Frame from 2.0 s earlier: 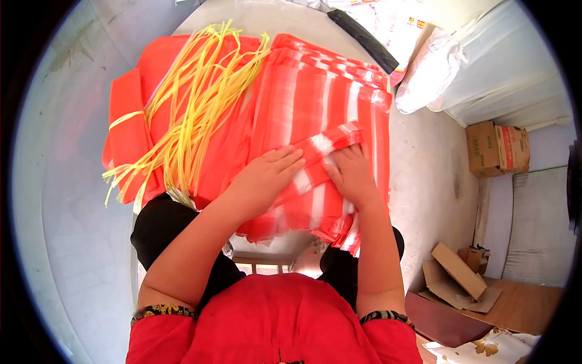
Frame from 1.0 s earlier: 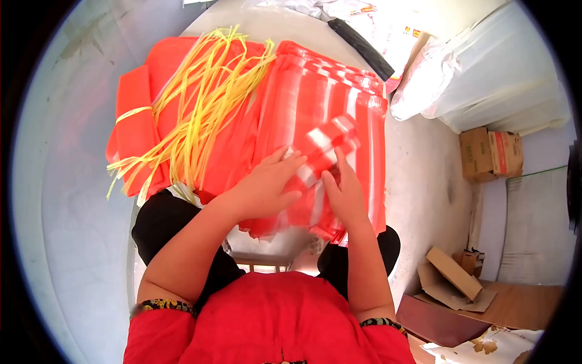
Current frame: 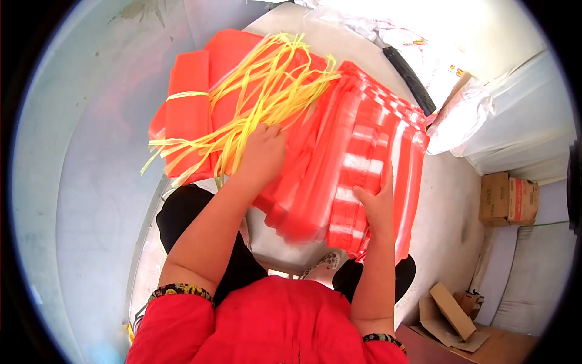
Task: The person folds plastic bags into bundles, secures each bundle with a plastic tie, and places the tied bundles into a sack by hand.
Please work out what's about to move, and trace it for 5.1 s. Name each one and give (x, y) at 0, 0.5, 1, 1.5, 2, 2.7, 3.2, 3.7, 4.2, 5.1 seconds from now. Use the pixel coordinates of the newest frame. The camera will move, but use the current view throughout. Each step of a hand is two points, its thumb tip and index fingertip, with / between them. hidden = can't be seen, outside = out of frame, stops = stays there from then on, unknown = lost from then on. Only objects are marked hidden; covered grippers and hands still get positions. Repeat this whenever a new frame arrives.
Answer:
folded red-and-white striped bag bundle: (357, 185) (355, 187) (353, 186) (359, 195) (362, 197) (354, 185) (360, 184) (354, 188) (346, 187) (357, 191)
yellow plastic tie strip: hidden hidden (257, 120) (331, 145) (336, 151) (363, 191) (378, 190) (352, 146) (337, 154) (353, 163)
left hand: (283, 148)/(284, 135) (278, 140)/(272, 132) (255, 128)/(249, 119) (336, 173)/(343, 197) (355, 182)/(351, 184) (333, 175)/(332, 149) (337, 183)/(346, 161) (333, 172)/(339, 158) (319, 160)/(314, 157) (347, 167)/(344, 164)
right hand: (357, 189)/(386, 161) (357, 190)/(384, 164) (358, 188)/(385, 164) (363, 181)/(370, 162) (359, 185)/(379, 169) (373, 196)/(375, 185) (398, 195)/(389, 200) (353, 170)/(348, 157) (341, 175)/(341, 157) (354, 176)/(356, 163)

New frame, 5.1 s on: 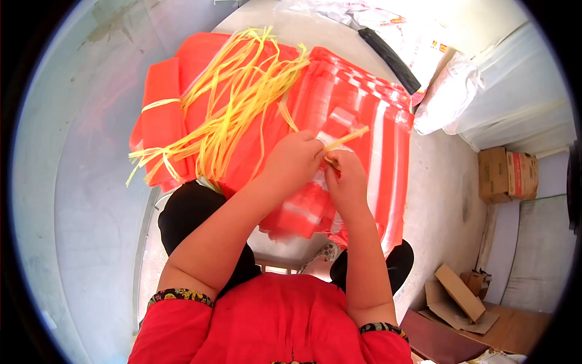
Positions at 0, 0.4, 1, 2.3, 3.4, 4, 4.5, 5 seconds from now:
yellow plastic tie strip: (327, 150) (331, 161) (328, 161) (318, 157) (321, 154) (321, 166) stops
left hand: (320, 155)/(318, 152) (322, 157)/(321, 156) (311, 155)/(302, 150) (319, 146)/(325, 149) (314, 166)/(313, 162) (314, 161)/(312, 159) (305, 153)/(298, 154) (306, 146)/(300, 142)
right hand: (330, 163)/(330, 150) (334, 166)/(331, 159) (345, 168)/(343, 169) (315, 164)/(315, 157) (324, 164)/(323, 153) (322, 172)/(320, 160) (333, 173)/(331, 170) (339, 184)/(351, 161)

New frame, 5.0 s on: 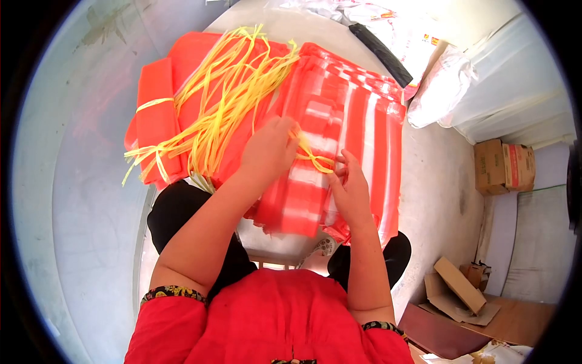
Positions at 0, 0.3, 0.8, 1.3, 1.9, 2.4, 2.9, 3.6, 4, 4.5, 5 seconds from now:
folded red-and-white striped bag bundle: (311, 168) (308, 175) (298, 168) (340, 184) (429, 283) (365, 297) (369, 286) (376, 284) (374, 283) stops
yellow plastic tie strip: (315, 158) (311, 162) (300, 154) (342, 175) (441, 276) (386, 296) (389, 287) (394, 290) stops
left hand: (296, 138)/(291, 134) (304, 159)/(297, 157) (301, 148)/(306, 142) (323, 160)/(318, 141) (318, 162)/(328, 135) (312, 156)/(325, 133) (315, 157)/(330, 135) stops
right hand: (332, 175)/(343, 152) (330, 168)/(343, 144) (307, 184)/(330, 154) (342, 203)/(352, 174) (427, 287)/(434, 276) (357, 299)/(367, 292) (360, 292)/(369, 286) (351, 295)/(363, 286) (366, 280)/(379, 269) (364, 277)/(380, 268) (345, 291)/(360, 281)

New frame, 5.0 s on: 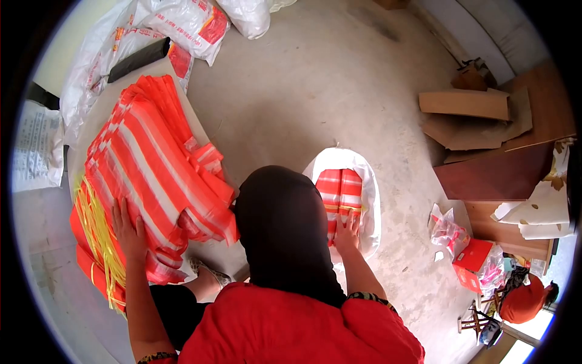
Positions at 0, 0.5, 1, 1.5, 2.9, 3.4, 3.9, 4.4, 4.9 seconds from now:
folded red-and-white striped bag bundle: (349, 204) (349, 204) (351, 190) hidden hidden hidden hidden hidden hidden
red-and-white striped plastic bags: (152, 169) (152, 169) (152, 169) (152, 169) (145, 177) (142, 178) (138, 187) (134, 195) (131, 194)
right hand: (337, 235)/(339, 213) (339, 239)/(340, 218) (341, 222)/(344, 213) (243, 187)/(233, 171) (146, 220)/(146, 214) (149, 215)/(146, 207) (150, 238)/(146, 232) (141, 273)/(129, 274) (134, 268)/(126, 260)

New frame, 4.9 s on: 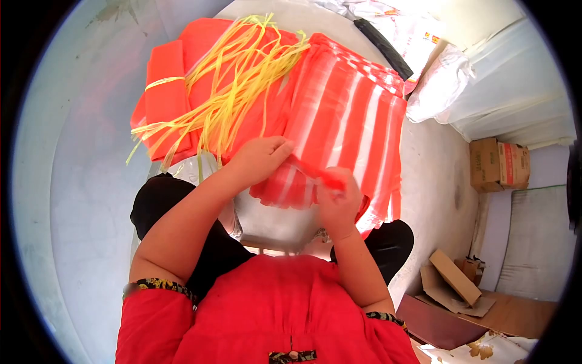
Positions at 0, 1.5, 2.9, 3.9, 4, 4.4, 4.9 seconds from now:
left hand: (290, 147)/(289, 149) (322, 184)/(335, 182) (332, 173)/(326, 175) (335, 172)/(328, 176) (334, 181)/(329, 180) (324, 190)/(333, 187) (323, 193)/(331, 190)
right hand: (318, 180)/(325, 168) (339, 204)/(354, 183) (396, 186)/(402, 173) (383, 198)/(398, 183) (378, 212)/(394, 194) (385, 212)/(392, 193) (360, 171)/(358, 158)

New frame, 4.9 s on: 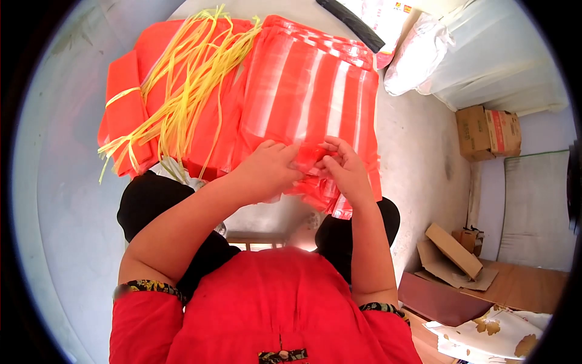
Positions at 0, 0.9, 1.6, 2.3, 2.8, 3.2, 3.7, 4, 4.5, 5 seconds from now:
red-and-white striped plastic bags: (309, 102) (310, 102) (311, 99) (313, 100) (305, 115) (308, 115) (312, 114) (313, 112) (313, 140) (307, 136)
left hand: (288, 183)/(296, 179) (294, 174)/(300, 167) (296, 168)/(305, 158) (274, 147)/(286, 135) (262, 128)/(256, 116) (258, 129)/(249, 121) (269, 155)/(282, 127) (254, 149)/(274, 123) (254, 137)/(252, 130) (255, 124)/(243, 118)
right hand: (326, 154)/(324, 140) (315, 156)/(318, 137) (320, 175)/(315, 159) (329, 164)/(325, 151) (329, 134)/(331, 137) (336, 142)/(341, 131) (342, 166)/(331, 144) (348, 168)/(339, 144) (368, 156)/(366, 153) (358, 133)/(362, 129)

